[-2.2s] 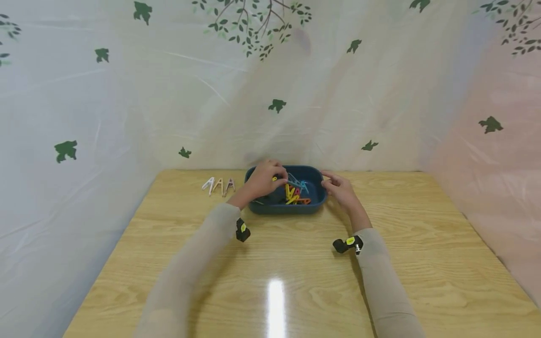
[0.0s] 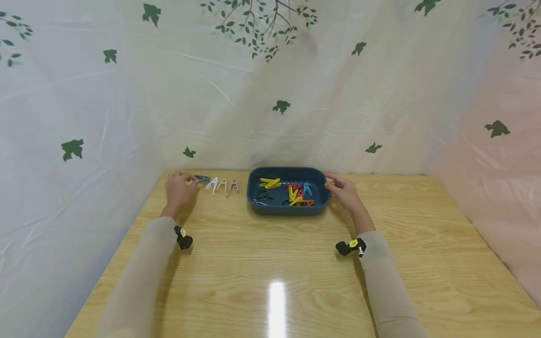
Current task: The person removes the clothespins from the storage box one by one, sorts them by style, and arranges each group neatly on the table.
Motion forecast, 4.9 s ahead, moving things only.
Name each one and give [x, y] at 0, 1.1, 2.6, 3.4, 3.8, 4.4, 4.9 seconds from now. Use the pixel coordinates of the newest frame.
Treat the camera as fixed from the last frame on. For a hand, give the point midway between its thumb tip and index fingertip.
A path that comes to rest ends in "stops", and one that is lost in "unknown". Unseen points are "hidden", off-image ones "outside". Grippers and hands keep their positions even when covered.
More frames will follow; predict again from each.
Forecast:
left hand: [197, 181] [206, 190] [253, 174] [289, 187] [295, 195] [301, 202] [301, 199]

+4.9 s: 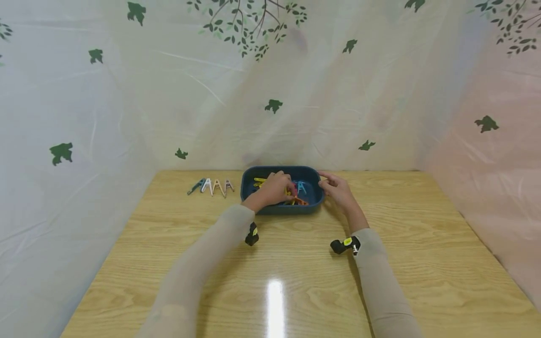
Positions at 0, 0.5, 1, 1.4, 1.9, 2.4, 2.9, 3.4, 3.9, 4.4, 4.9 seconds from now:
orange clothespin: [300, 201] [299, 200] [298, 193] [289, 188] [269, 179] [243, 176] [213, 174] [193, 178] [181, 183] [180, 187] [182, 187]
left hand: [296, 199] [296, 196] [293, 188] [284, 183] [262, 176] [236, 173] [206, 172] [185, 177] [174, 183] [172, 187] [175, 190]

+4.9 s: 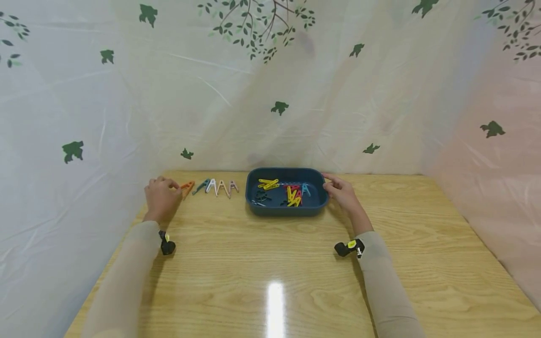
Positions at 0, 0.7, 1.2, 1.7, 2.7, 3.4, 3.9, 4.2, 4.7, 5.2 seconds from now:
light blue clothespin: [259, 204] [259, 204] [259, 204] [259, 204] [259, 204] [259, 204] [259, 204] [261, 203] [267, 202] [270, 200]
left hand: [180, 190] [185, 193] [185, 193] [185, 194] [210, 172] [258, 188] [260, 200] [258, 200] [259, 197] [262, 192]

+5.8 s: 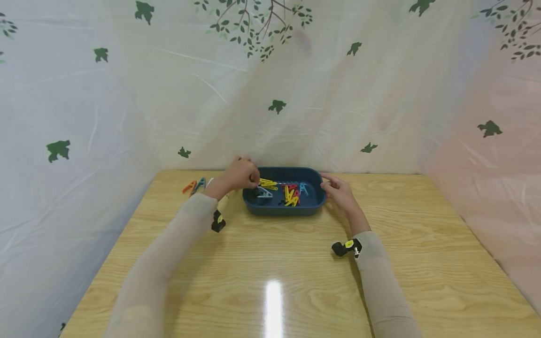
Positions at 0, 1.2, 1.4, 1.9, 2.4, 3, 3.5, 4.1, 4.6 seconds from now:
light blue clothespin: [265, 193] [233, 163] [223, 164] [195, 169] [180, 176] [177, 184] stops
left hand: [258, 184] [223, 164] [212, 166] [186, 173] [171, 180] [168, 187] [168, 190] [170, 194] [193, 178]

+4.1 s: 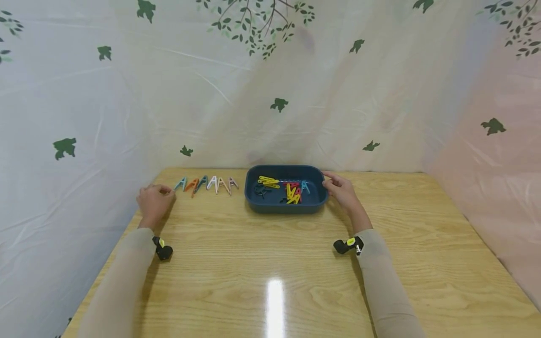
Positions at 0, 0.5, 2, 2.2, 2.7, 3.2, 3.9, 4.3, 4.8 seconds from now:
yellow clothespin: [269, 178] [269, 178] [274, 181] [274, 182] [272, 182] [270, 181] [257, 173] [244, 170] [232, 184]
left hand: [172, 192] [195, 177] [279, 183] [279, 185] [274, 183] [266, 179] [254, 171] [239, 168] [228, 182]

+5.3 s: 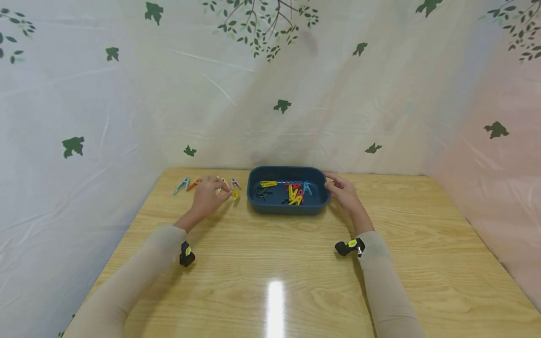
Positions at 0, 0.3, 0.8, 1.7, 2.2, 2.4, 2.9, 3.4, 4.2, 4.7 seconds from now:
left hand: [231, 193] [229, 197] [226, 205] [233, 193] [262, 174] [275, 179] [291, 183] [293, 185] [288, 192] [283, 194]

